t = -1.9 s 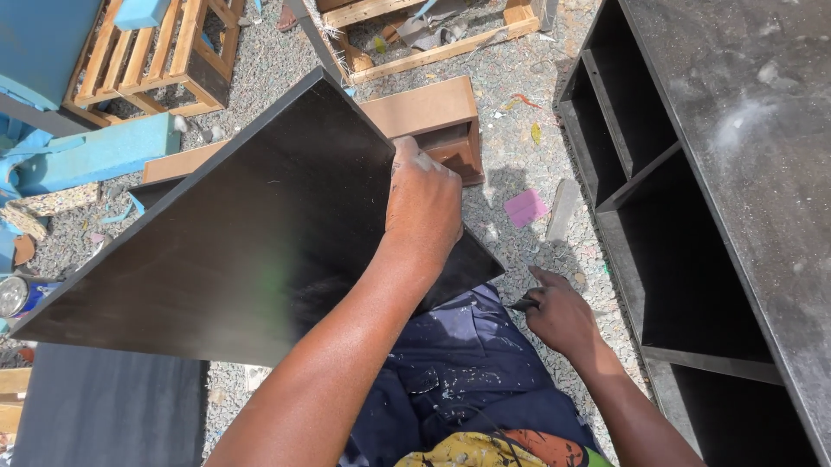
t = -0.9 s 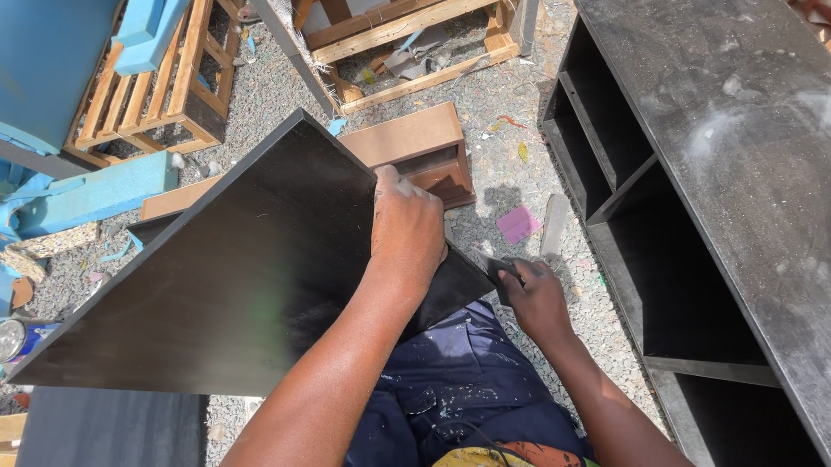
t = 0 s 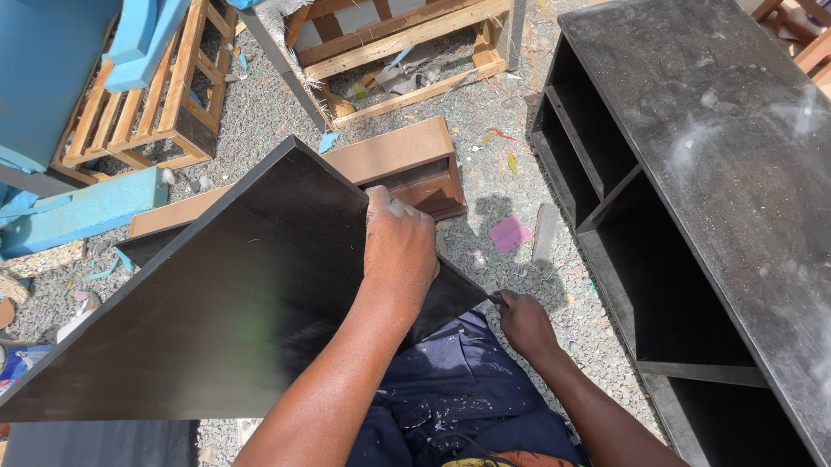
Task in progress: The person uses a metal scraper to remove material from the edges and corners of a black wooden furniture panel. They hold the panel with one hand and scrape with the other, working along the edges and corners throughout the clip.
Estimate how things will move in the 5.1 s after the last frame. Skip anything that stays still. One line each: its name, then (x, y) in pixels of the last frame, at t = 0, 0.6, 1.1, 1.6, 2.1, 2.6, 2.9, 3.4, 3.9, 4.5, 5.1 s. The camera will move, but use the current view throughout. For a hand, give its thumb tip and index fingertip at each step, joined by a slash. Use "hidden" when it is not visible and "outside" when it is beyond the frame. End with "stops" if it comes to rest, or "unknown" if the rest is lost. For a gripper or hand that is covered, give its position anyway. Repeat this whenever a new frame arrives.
thin grey scraper sheet: (497, 298) (449, 319) (458, 316) (471, 313) (507, 283) (479, 296) (483, 301) (483, 301) (486, 302) (476, 293) (490, 305)
left hand: (415, 240)/(399, 242) (419, 241)/(402, 246) (426, 233)/(407, 239) (422, 231)/(404, 236) (412, 253)/(402, 248) (427, 265)/(422, 269) (430, 258)/(423, 278) (432, 271)/(412, 273) (438, 270)/(417, 273) stops
right hand: (498, 302)/(499, 295) (463, 318)/(456, 307) (479, 313)/(470, 316) (494, 310)/(479, 301) (508, 286)/(520, 281) (477, 301)/(478, 291) (480, 305)/(478, 304) (484, 303)/(482, 305) (484, 306)/(483, 308) (474, 294)/(472, 297) (488, 306)/(490, 309)

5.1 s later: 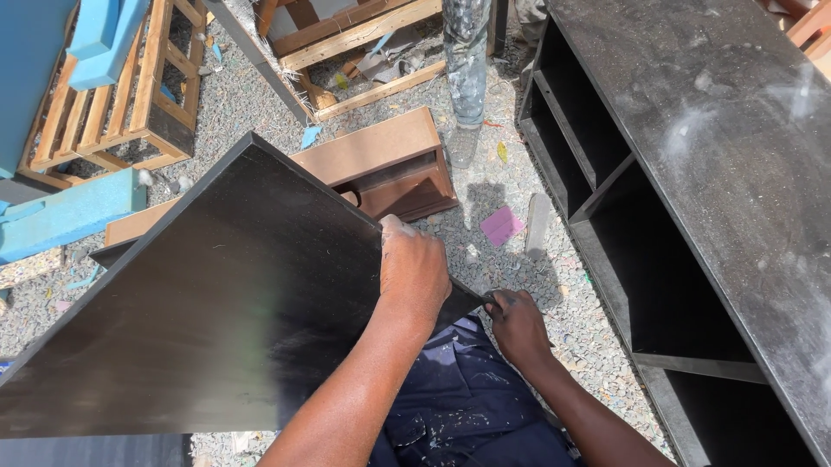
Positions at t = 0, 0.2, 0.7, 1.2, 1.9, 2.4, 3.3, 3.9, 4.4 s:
black wooden panel: (234, 302) (234, 302) (239, 299) (248, 297) (227, 323) (228, 318) (238, 326) (225, 316) (218, 321)
thin grey scraper sheet: (490, 301) (489, 298) (477, 290) (478, 288) (454, 301) (455, 290) (487, 324) (464, 302) (534, 354)
left hand: (435, 266)/(411, 270) (437, 266)/(414, 270) (431, 262)/(414, 267) (428, 264)/(419, 272) (413, 252)/(412, 251) (409, 261)/(406, 267) (410, 252)/(413, 258) (402, 272)/(398, 282) (407, 266)/(395, 278)
right hand: (488, 303)/(490, 305) (487, 302)/(491, 300) (473, 286)/(473, 286) (478, 287)/(479, 287) (446, 297)/(453, 318) (442, 281)/(446, 298) (491, 322)/(494, 316) (467, 309)/(462, 300) (507, 307)/(513, 309)

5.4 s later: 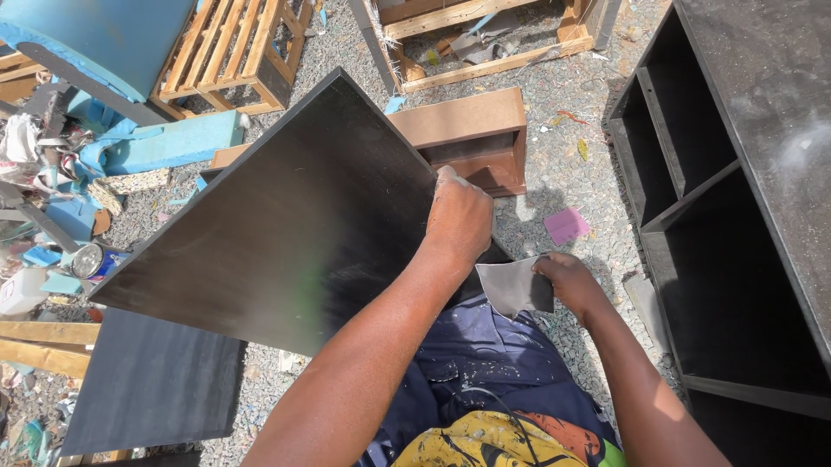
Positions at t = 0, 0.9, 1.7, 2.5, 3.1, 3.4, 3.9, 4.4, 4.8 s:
black wooden panel: (309, 227) (314, 227) (323, 224) (319, 232) (310, 231) (219, 226) (275, 227) (316, 236) (311, 238)
thin grey scraper sheet: (514, 285) (524, 261) (525, 258) (546, 307) (517, 282) (476, 287) (434, 248) (437, 266) (433, 264)
left hand: (480, 218)/(461, 221) (473, 212)/(464, 219) (484, 211)/(475, 224) (484, 215)/(477, 226) (472, 214)/(463, 223) (371, 203)/(326, 194) (187, 198)/(173, 247) (346, 121)/(267, 150) (298, 121)/(254, 156)
right hand: (538, 266)/(534, 275) (528, 269)/(531, 271) (530, 264)/(531, 269) (524, 279)/(536, 280) (504, 278)/(516, 268) (459, 247)/(468, 245) (392, 203)/(415, 201) (407, 231)/(430, 193) (404, 229)/(419, 218)

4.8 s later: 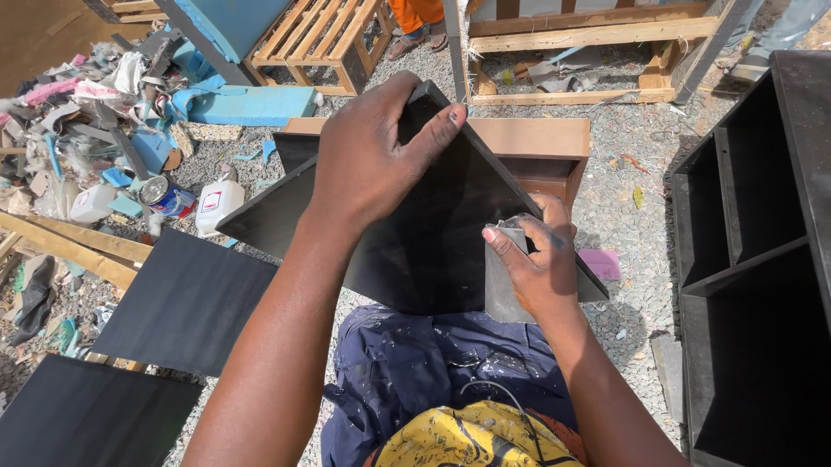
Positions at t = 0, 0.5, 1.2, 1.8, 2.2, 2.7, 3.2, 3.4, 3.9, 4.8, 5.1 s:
black wooden panel: (413, 218) (378, 226) (385, 226) (400, 223) (403, 215) (419, 213) (429, 211) (429, 212) (437, 211) (426, 211) (427, 208)
thin grey scraper sheet: (506, 272) (504, 277) (541, 220) (527, 114) (563, 113) (581, 153) (588, 151) (581, 184) (572, 187) (570, 207) (565, 159)
left hand: (459, 112)/(403, 134) (470, 140)/(413, 140) (492, 180)/(435, 146) (518, 187)/(465, 136) (550, 167)/(488, 108) (552, 183)/(495, 139) (558, 191)/(504, 147) (550, 189)/(498, 147) (545, 191)/(492, 152) (543, 189)/(489, 157) (538, 190)/(482, 160)
right hand: (489, 233)/(501, 227) (501, 232)/(507, 234) (531, 221)/(537, 226) (521, 119)/(530, 127) (544, 121)/(556, 119) (571, 150)/(568, 160) (584, 151)/(579, 157) (573, 185)/(578, 188) (564, 186)/(568, 188) (559, 209)/(563, 209) (552, 169)/(553, 177)

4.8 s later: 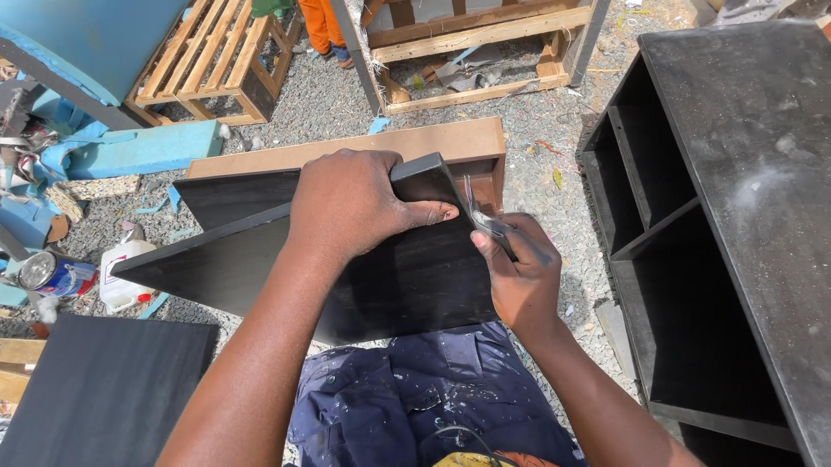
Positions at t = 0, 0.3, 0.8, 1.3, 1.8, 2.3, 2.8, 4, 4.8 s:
thin grey scraper sheet: (486, 223) (469, 182) (477, 179) (485, 201) (478, 217) (467, 218) (481, 218) (463, 199) (463, 186)
left hand: (454, 215)/(396, 189) (451, 216)/(390, 192) (464, 213)/(389, 204) (465, 218)/(392, 203) (452, 227)/(397, 192) (443, 229)/(391, 192) (442, 235)/(391, 193) (437, 230)/(389, 193) (441, 226)/(392, 188)
right hand: (476, 228)/(481, 226) (458, 194)/(461, 201) (470, 199)/(469, 193) (476, 214)/(475, 193) (476, 219)/(476, 226) (458, 234)/(466, 217) (466, 229)/(473, 233) (445, 201)/(448, 216) (446, 186)/(452, 182)

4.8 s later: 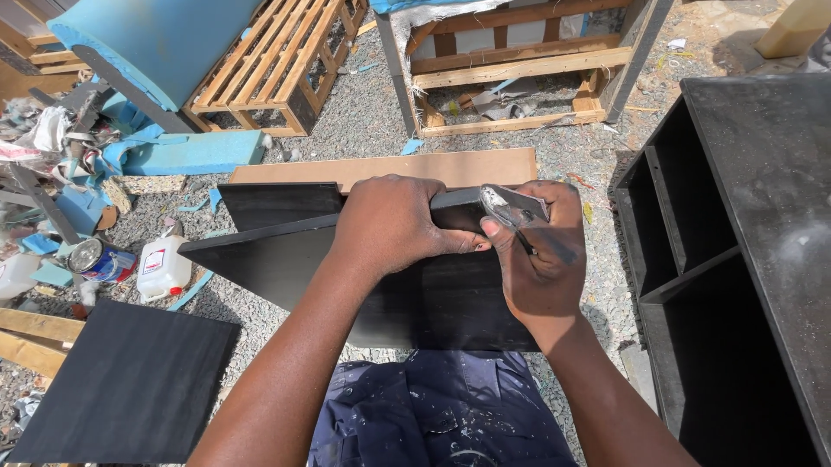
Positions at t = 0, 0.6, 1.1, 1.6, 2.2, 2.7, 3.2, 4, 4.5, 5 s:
black wooden panel: (383, 272) (379, 277) (370, 267) (371, 275) (370, 283) (370, 282) (358, 288) (362, 283) (374, 276) (403, 241)
thin grey scraper sheet: (512, 210) (508, 214) (512, 240) (503, 225) (504, 238) (518, 265) (503, 258) (497, 251) (516, 242) (553, 232)
left hand: (486, 247)/(438, 207) (481, 246)/(433, 215) (484, 238)/(434, 204) (490, 241)/(441, 209) (487, 250)/(425, 217) (488, 248)/(425, 206) (468, 248)/(413, 221) (470, 239)/(412, 214) (500, 237)/(432, 213) (537, 194)/(517, 148)
right hand: (495, 209)/(501, 206) (493, 229)/(489, 241) (505, 255)/(506, 253) (500, 237)/(500, 230) (516, 258)/(527, 299) (525, 291)/(521, 275) (509, 277)/(509, 265) (506, 269)/(507, 277) (519, 260)/(513, 258) (538, 230)/(539, 237)

